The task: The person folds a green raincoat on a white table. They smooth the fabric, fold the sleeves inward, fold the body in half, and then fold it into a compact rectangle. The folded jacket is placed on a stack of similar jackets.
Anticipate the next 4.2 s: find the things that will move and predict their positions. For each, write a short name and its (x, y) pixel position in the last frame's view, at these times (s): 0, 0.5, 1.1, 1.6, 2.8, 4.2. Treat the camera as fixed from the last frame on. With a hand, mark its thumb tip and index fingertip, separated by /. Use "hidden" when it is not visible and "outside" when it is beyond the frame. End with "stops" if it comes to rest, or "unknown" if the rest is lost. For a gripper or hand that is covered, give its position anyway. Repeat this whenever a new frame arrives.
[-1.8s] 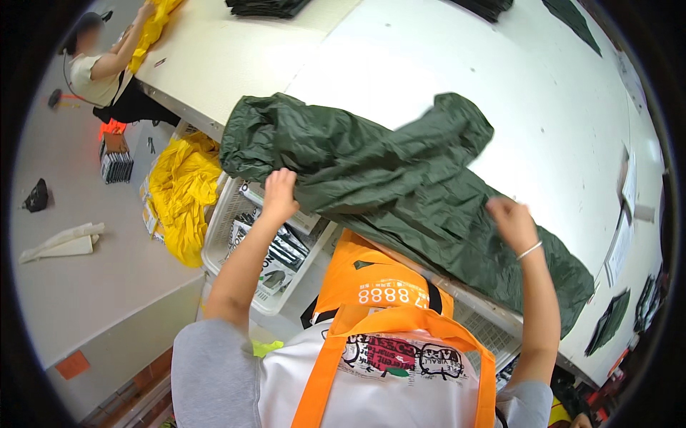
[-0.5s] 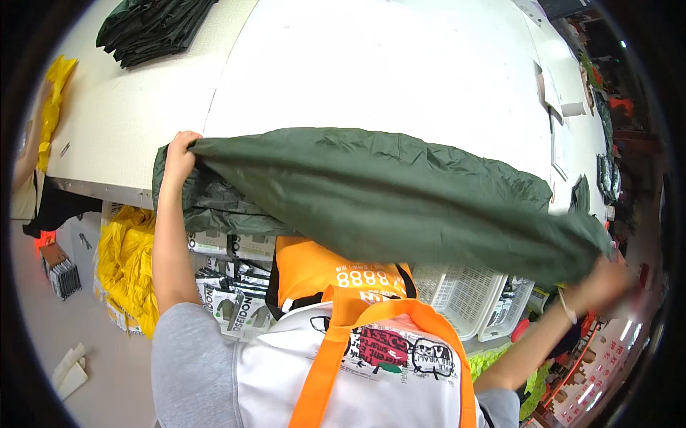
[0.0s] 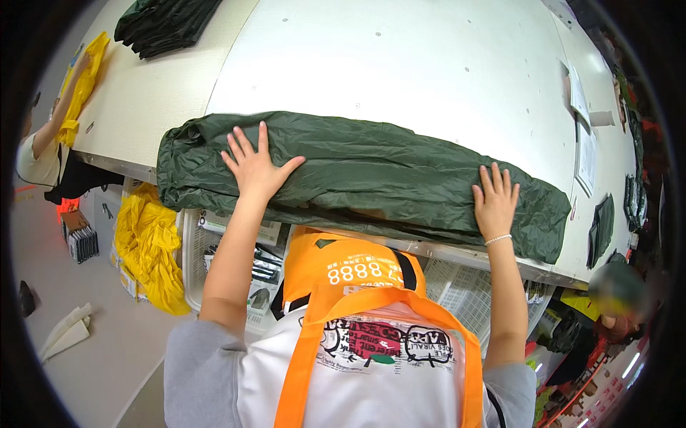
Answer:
dark green raincoat: (370, 174) (394, 169) (395, 161) (298, 157) (297, 143) (253, 143)
left hand: (299, 160)/(260, 123) (305, 135)/(273, 103) (428, 181)/(414, 141) (386, 153)/(383, 132) (421, 210)/(416, 191) (200, 128)/(185, 107)
right hand: (476, 186)/(485, 168) (466, 176)/(479, 159) (539, 229)/(531, 222) (234, 47)/(232, 4) (385, 119)/(404, 106) unknown

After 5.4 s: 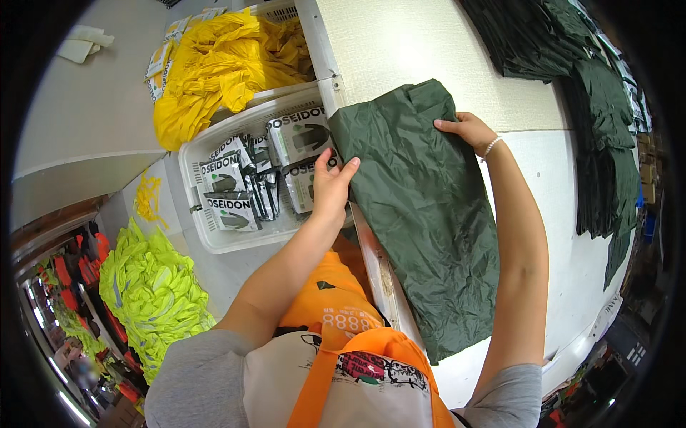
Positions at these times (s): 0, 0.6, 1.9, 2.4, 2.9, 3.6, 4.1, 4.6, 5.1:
dark green raincoat: (423, 214) (434, 221) (425, 230) (419, 234) (433, 247) (441, 246) (468, 290) (450, 267) (446, 275)
left hand: (354, 158)/(338, 150) (369, 187)/(360, 154) (364, 199)/(369, 201) (351, 203)/(346, 205) (411, 206)/(426, 171) (456, 270)/(481, 253) (464, 299)/(481, 283) (448, 264)/(466, 262) (404, 263)/(401, 248)
right hand: (433, 122)/(436, 127) (459, 155)/(446, 123) (446, 142)/(451, 159) (427, 141)/(458, 125) (427, 143)/(443, 127) (456, 321)/(459, 320) (493, 344)/(519, 324) (472, 267)/(494, 254) (463, 282)/(497, 278)

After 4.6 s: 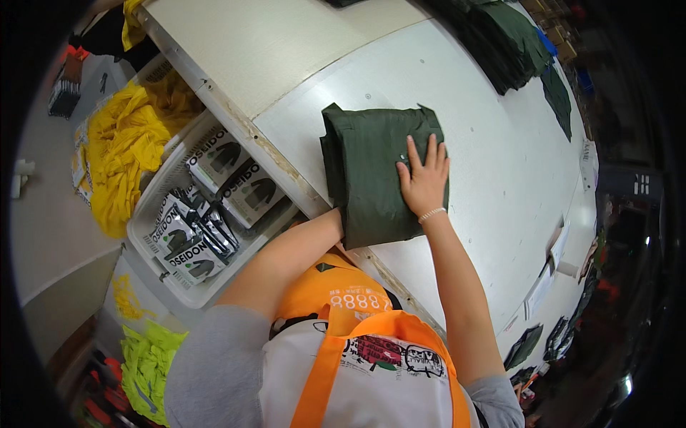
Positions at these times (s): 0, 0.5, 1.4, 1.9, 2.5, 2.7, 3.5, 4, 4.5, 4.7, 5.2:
dark green raincoat: (384, 173) (380, 179) (437, 152) (413, 201) (415, 198) (414, 202) (415, 201) (420, 199) (425, 197) (429, 202) (434, 143)
left hand: (379, 170)/(399, 163) (333, 188)/(330, 184) (406, 123)/(402, 115) (342, 199)/(357, 190) (393, 224)/(408, 184) (391, 242)/(403, 201) (356, 215)/(356, 208) (402, 216)/(414, 177) (414, 205)/(410, 169) (356, 134)/(342, 101) (374, 68)/(365, 39)
right hand: (404, 160)/(414, 135) (407, 180)/(434, 155) (486, 169)/(488, 155) (414, 277)/(422, 267) (413, 228)/(435, 209) (413, 234)/(434, 217) (416, 261)/(434, 248) (437, 224)/(458, 208) (436, 192)/(459, 176) (444, 175)/(469, 158) (446, 116)/(473, 96)

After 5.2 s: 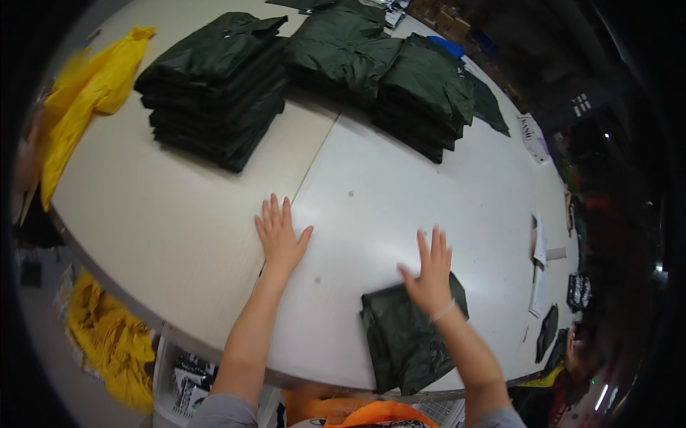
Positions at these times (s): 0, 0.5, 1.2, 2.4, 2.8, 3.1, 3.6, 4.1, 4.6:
dark green raincoat: (413, 334) (413, 334) (413, 334) (413, 334) (413, 334) (413, 334) (413, 334) (413, 334) (400, 304)
left hand: (307, 231)/(284, 201) (325, 223)/(304, 194) (322, 222)/(307, 200) (331, 209)/(317, 192) (331, 206)/(318, 192) (332, 203)/(318, 191) (331, 201)/(317, 190) (318, 195)/(300, 177) (300, 191)/(289, 176)
right hand: (401, 268)/(422, 233) (403, 117)/(410, 80) (332, 66)/(319, 36) (186, 74)/(163, 54) (178, 82)/(156, 69) (177, 118)/(162, 105) (191, 153)/(176, 133) (348, 219)/(324, 192) (405, 355)/(406, 352)

